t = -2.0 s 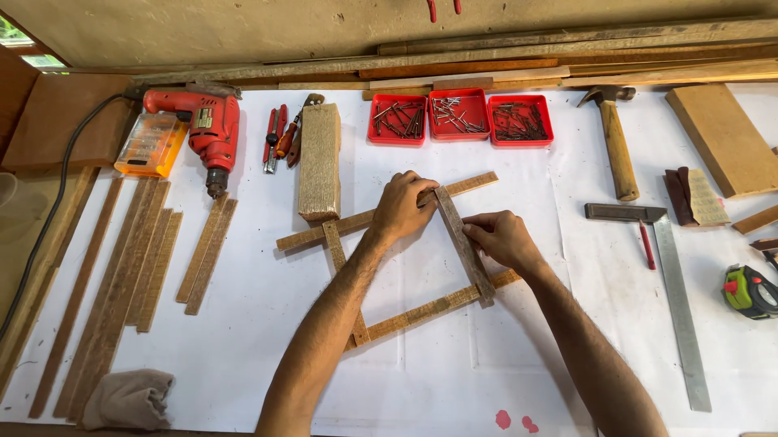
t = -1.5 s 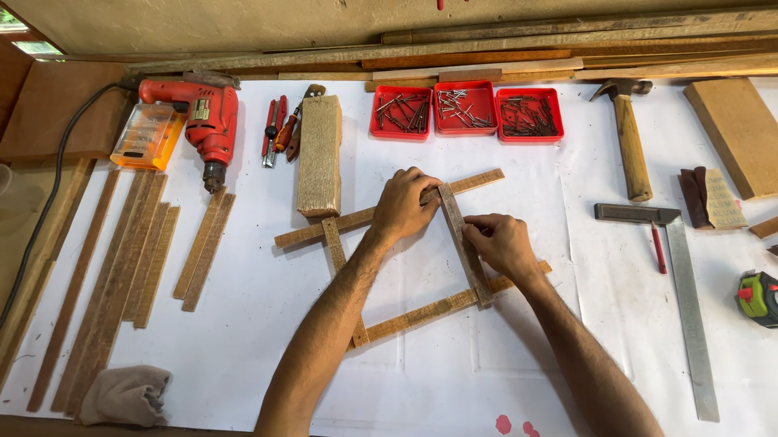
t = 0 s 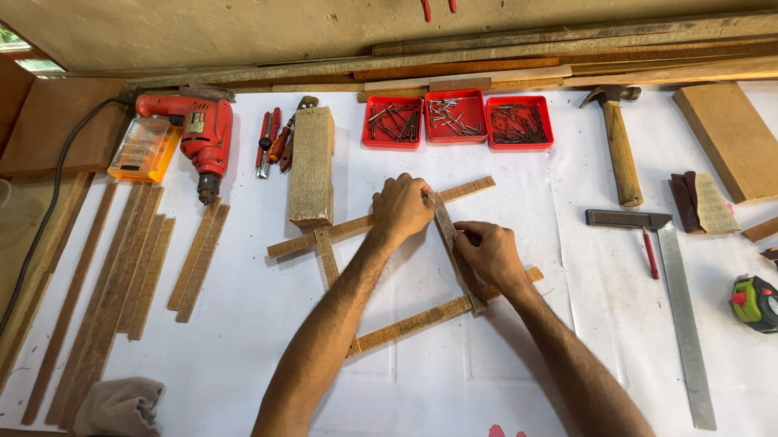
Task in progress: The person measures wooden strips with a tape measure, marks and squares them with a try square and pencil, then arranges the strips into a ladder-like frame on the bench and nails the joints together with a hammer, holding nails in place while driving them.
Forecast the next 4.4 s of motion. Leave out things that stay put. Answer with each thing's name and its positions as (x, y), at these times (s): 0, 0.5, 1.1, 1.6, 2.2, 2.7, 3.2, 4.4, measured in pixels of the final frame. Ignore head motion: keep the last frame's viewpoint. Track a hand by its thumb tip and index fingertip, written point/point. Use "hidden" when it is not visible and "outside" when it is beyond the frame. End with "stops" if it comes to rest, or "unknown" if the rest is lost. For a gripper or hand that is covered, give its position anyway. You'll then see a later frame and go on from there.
ladder-like wooden frame: (384, 268) (384, 278) (296, 301) (183, 307) (236, 310) (376, 298) (411, 274) (408, 268)
short wooden cross strip: (458, 254) (461, 262) (372, 262) (232, 265) (299, 278) (450, 280) (484, 254) (475, 255)
thick wooden block: (312, 166) (312, 166) (312, 166) (287, 163) (335, 197) (459, 245) (477, 255) (477, 255)
left hand: (434, 205)/(428, 197) (430, 203)/(424, 203) (340, 197)/(340, 200) (196, 215)/(202, 217) (279, 203)/(284, 206) (431, 203)/(430, 205) (454, 186)/(444, 177) (451, 183)/(438, 175)
right hand: (458, 237)/(456, 227) (460, 238)/(458, 232) (396, 225)/(396, 225) (271, 199)/(314, 145) (339, 229)/(368, 158) (451, 278)/(486, 213) (508, 225)/(520, 197) (454, 206)/(469, 195)

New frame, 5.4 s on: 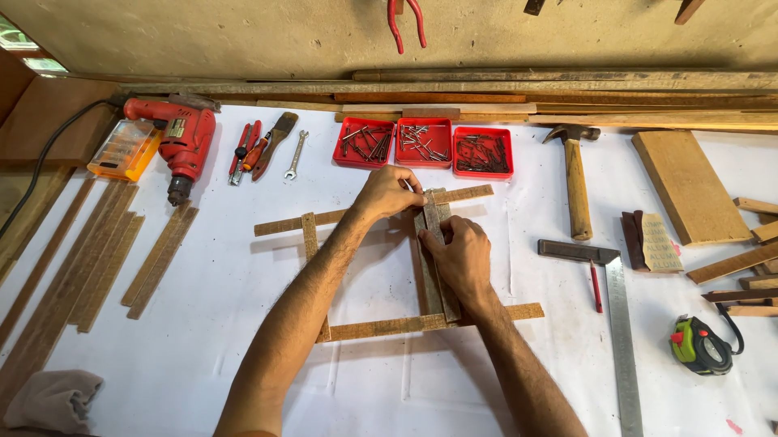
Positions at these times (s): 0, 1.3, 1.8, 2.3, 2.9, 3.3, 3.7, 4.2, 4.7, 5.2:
left hand: (423, 203)/(417, 196) (433, 230)/(430, 214) (432, 229)/(427, 216) (493, 245)/(493, 236) (507, 200)/(503, 191) (480, 160)/(482, 157) (475, 169)/(475, 163) (468, 166)/(479, 156) (468, 168)/(479, 156) (465, 169)/(471, 164)
right hand: (423, 234)/(444, 230) (438, 243)/(440, 237) (440, 241)/(442, 236) (504, 258)/(510, 253) (523, 218)/(526, 216) (498, 170)/(497, 169) (494, 167)/(492, 165) (493, 165)/(493, 164) (492, 168)/(489, 166) (482, 164)/(486, 170)

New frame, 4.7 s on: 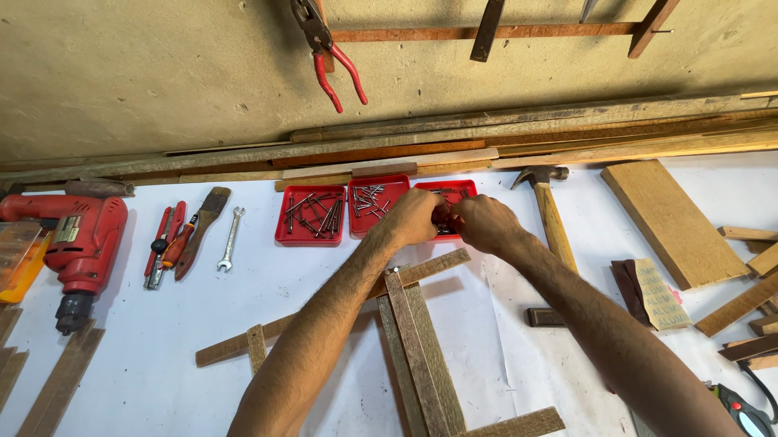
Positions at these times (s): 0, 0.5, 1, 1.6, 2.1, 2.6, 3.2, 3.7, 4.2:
claw hammer with wooden handle: (552, 217) (552, 217) (552, 217) (552, 217) (552, 217) (545, 233) (571, 244) (588, 316) (454, 290)
small metal nail: hidden hidden hidden hidden hidden hidden (510, 239) (457, 287) (380, 285)
left hand: (432, 229)/(442, 214) (430, 229)/(435, 223) (441, 233)/(442, 226) (450, 233)/(448, 227) (488, 232)/(480, 221) (526, 255)/(534, 249) (530, 245)/(527, 239) (466, 295)/(461, 282) (379, 285)/(376, 278)
right hand: (459, 225)/(456, 223) (448, 223)/(452, 229) (458, 232)/(455, 226) (468, 229)/(463, 228) (508, 229)/(515, 227) (538, 258)/(557, 242) (568, 255)/(577, 261) (577, 365)/(568, 336) (419, 321)/(451, 296)

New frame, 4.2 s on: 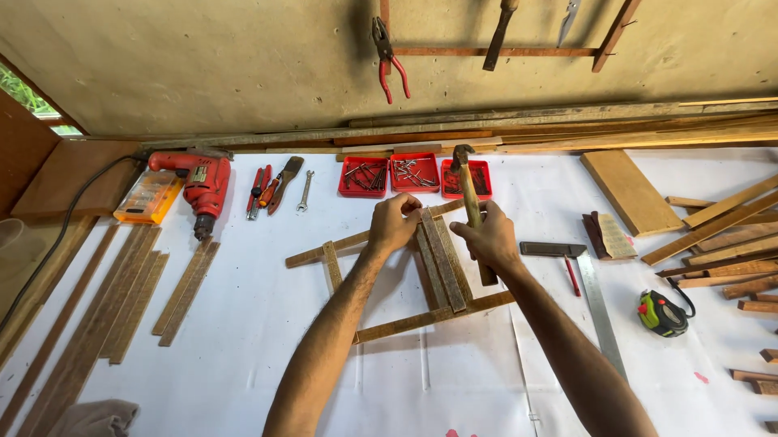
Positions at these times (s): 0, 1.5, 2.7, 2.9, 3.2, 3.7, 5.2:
ladder-like wooden frame: (391, 280) (391, 280) (391, 280) (391, 280) (391, 280) (391, 280) (376, 272)
claw hammer with wooden handle: (473, 212) (452, 202) (435, 219) (434, 218) (438, 217) (444, 215) (433, 215)
right hand: (450, 224)/(471, 214) (430, 222)/(451, 206) (422, 241)/(442, 219) (423, 240)/(442, 220) (430, 233)/(443, 220) (434, 229)/(444, 219) (428, 229)/(438, 218)

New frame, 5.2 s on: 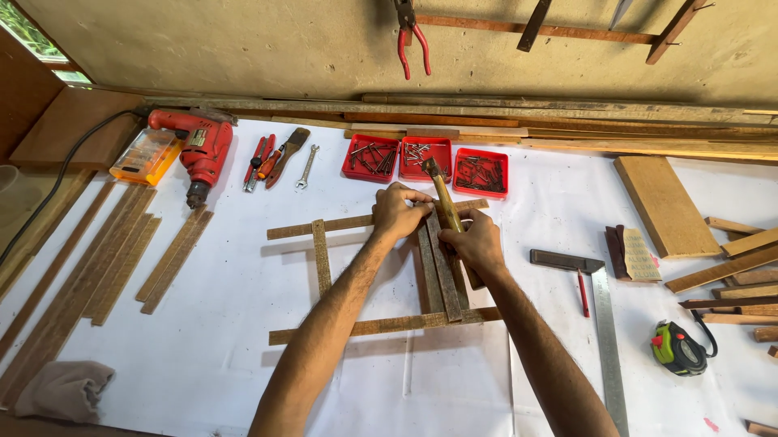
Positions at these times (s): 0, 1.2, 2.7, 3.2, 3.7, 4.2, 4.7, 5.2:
ladder-like wooden frame: (382, 272) (384, 274) (386, 281) (387, 280) (387, 280) (387, 279) (387, 282) (397, 278)
claw hammer with wooden handle: (451, 218) (454, 221) (474, 258) (472, 258) (471, 257) (472, 256) (503, 267) (523, 302)
left hand: (432, 207)/(428, 201) (433, 214)/(431, 209) (438, 217)/(433, 218) (435, 217)/(431, 219) (435, 217)/(432, 219) (433, 217)/(432, 219) (438, 222)/(430, 221) (449, 246)/(422, 248)
right hand: (443, 234)/(455, 222) (445, 238)/(459, 226) (463, 258)/(465, 255) (461, 257)/(463, 252) (460, 256)/(462, 251) (460, 257)/(463, 251) (481, 277)/(504, 267) (502, 310)/(520, 303)

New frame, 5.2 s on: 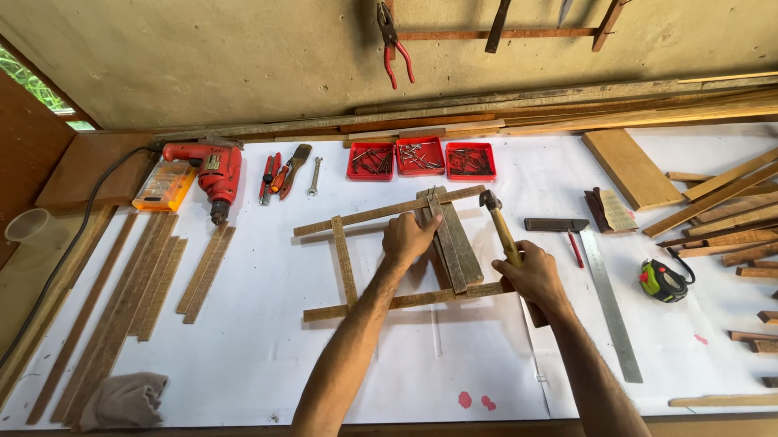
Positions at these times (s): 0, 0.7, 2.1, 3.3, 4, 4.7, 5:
ladder-like wooden frame: (399, 257) (395, 243) (377, 229) (385, 236) (382, 229) (373, 227) (373, 228)
short wooden cross strip: (447, 243) (448, 234) (420, 233) (420, 216) (419, 222) (407, 223) (405, 219)
claw hammer with wooden handle: (511, 254) (508, 259) (473, 195) (500, 190) (488, 195) (482, 195) (486, 200)
left hand: (440, 220)/(417, 227) (444, 209)/(419, 199) (426, 210)/(421, 202) (426, 196)/(416, 210) (425, 200)/(414, 210) (428, 198)/(418, 203) (428, 191)/(413, 195)
right hand: (494, 263)/(509, 257) (491, 267)/(504, 263) (460, 206)/(474, 200) (486, 199)/(501, 194) (474, 206)/(486, 198) stops

